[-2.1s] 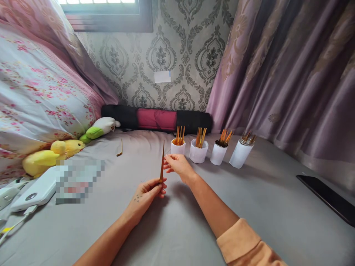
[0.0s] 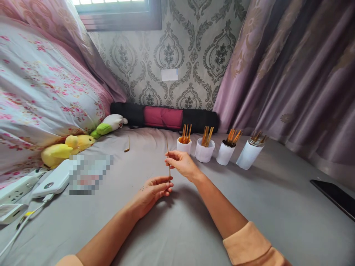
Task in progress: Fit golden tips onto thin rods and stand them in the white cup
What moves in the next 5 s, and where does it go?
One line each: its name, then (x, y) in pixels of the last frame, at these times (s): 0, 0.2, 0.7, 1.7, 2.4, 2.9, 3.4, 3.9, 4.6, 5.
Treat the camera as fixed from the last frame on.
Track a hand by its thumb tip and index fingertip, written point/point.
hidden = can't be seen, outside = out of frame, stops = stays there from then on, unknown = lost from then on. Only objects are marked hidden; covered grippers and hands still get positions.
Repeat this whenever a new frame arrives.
slender golden fork-like utensil: (169, 160) (169, 158) (170, 158) (176, 160) (180, 159) (179, 161) (179, 161) (184, 156) (198, 134) (199, 127)
left hand: (171, 184)/(174, 179) (170, 184)/(172, 177) (168, 184)/(170, 176) (170, 186)/(172, 179) (171, 187)/(173, 181) (171, 185)/(172, 179) (169, 185)/(171, 179) (167, 180)/(170, 177) (162, 174)/(168, 174) (162, 173)/(168, 174)
right hand: (167, 160)/(164, 156) (167, 159)/(165, 155) (168, 158)/(166, 154) (177, 149)/(179, 141) (184, 144)/(186, 138) (184, 144)/(187, 140) (186, 141)/(188, 141) (192, 135)/(193, 134) (211, 115)/(211, 115) (211, 108)/(212, 108)

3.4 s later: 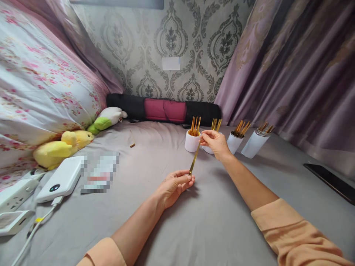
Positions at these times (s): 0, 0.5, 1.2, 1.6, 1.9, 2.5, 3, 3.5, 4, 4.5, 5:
slender golden fork-like utensil: (196, 154) (199, 149) (211, 126) (211, 119) (208, 119) (200, 124) (196, 127) (197, 127) (197, 127) (199, 127) hidden
left hand: (191, 177)/(189, 172) (188, 173)/(189, 170) (181, 167)/(186, 167) stops
right hand: (202, 134)/(202, 133) (207, 128)/(208, 127) (226, 107)/(226, 106) (226, 100)/(226, 99) (220, 100)/(219, 99) (203, 112)/(202, 111) (198, 117)/(196, 116) (200, 118)/(197, 116) (201, 119)/(198, 118) (203, 121)/(201, 120) (205, 124)/(204, 124)

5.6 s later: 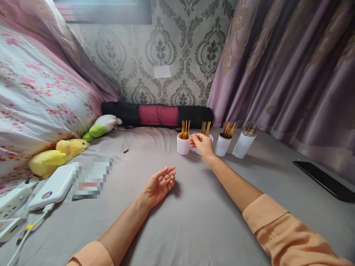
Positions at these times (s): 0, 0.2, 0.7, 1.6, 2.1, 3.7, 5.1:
left hand: (168, 169)/(173, 168) (168, 169)/(173, 169) (168, 170)/(172, 169) (156, 159)/(155, 157) (138, 152)/(136, 151) unknown
right hand: (192, 135)/(191, 136) (189, 142)/(187, 144) (184, 154)/(182, 157) (183, 156)/(180, 159) stops

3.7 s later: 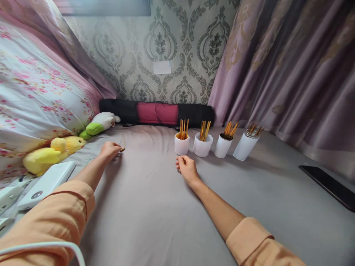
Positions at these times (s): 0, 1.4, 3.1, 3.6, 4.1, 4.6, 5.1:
slender golden fork-like utensil: hidden (125, 142) hidden hidden (129, 140) (131, 140) (134, 142)

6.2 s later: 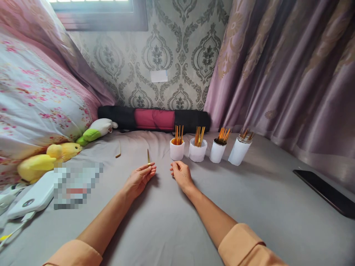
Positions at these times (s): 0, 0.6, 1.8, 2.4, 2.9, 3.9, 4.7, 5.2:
slender golden fork-like utensil: (149, 157) (153, 162) (158, 160) (163, 159) (166, 160) (168, 168) stops
left hand: (152, 169)/(154, 163) (158, 177)/(159, 169) (161, 179)/(164, 174) (160, 182)/(165, 176) (159, 182)/(166, 177) (159, 183)/(166, 179) stops

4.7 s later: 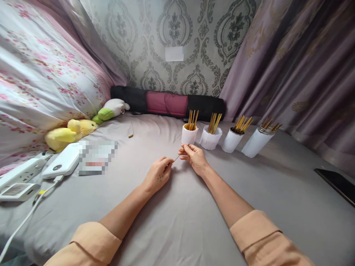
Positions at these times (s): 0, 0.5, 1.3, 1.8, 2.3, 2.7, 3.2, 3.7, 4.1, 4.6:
left hand: (171, 165)/(177, 163) (173, 165)/(176, 162) (175, 166)/(176, 161) (175, 166)/(177, 162) (177, 169)/(178, 162) (178, 171)/(180, 163) (179, 172)/(181, 164) stops
right hand: (185, 146)/(182, 146) (185, 145)/(183, 146) (186, 145)/(184, 146) (187, 145)/(184, 146) (187, 145)/(184, 145) (187, 145)/(183, 145) (187, 146)/(183, 144) (186, 144)/(184, 143) (190, 139)/(190, 137) (195, 133)/(195, 132)

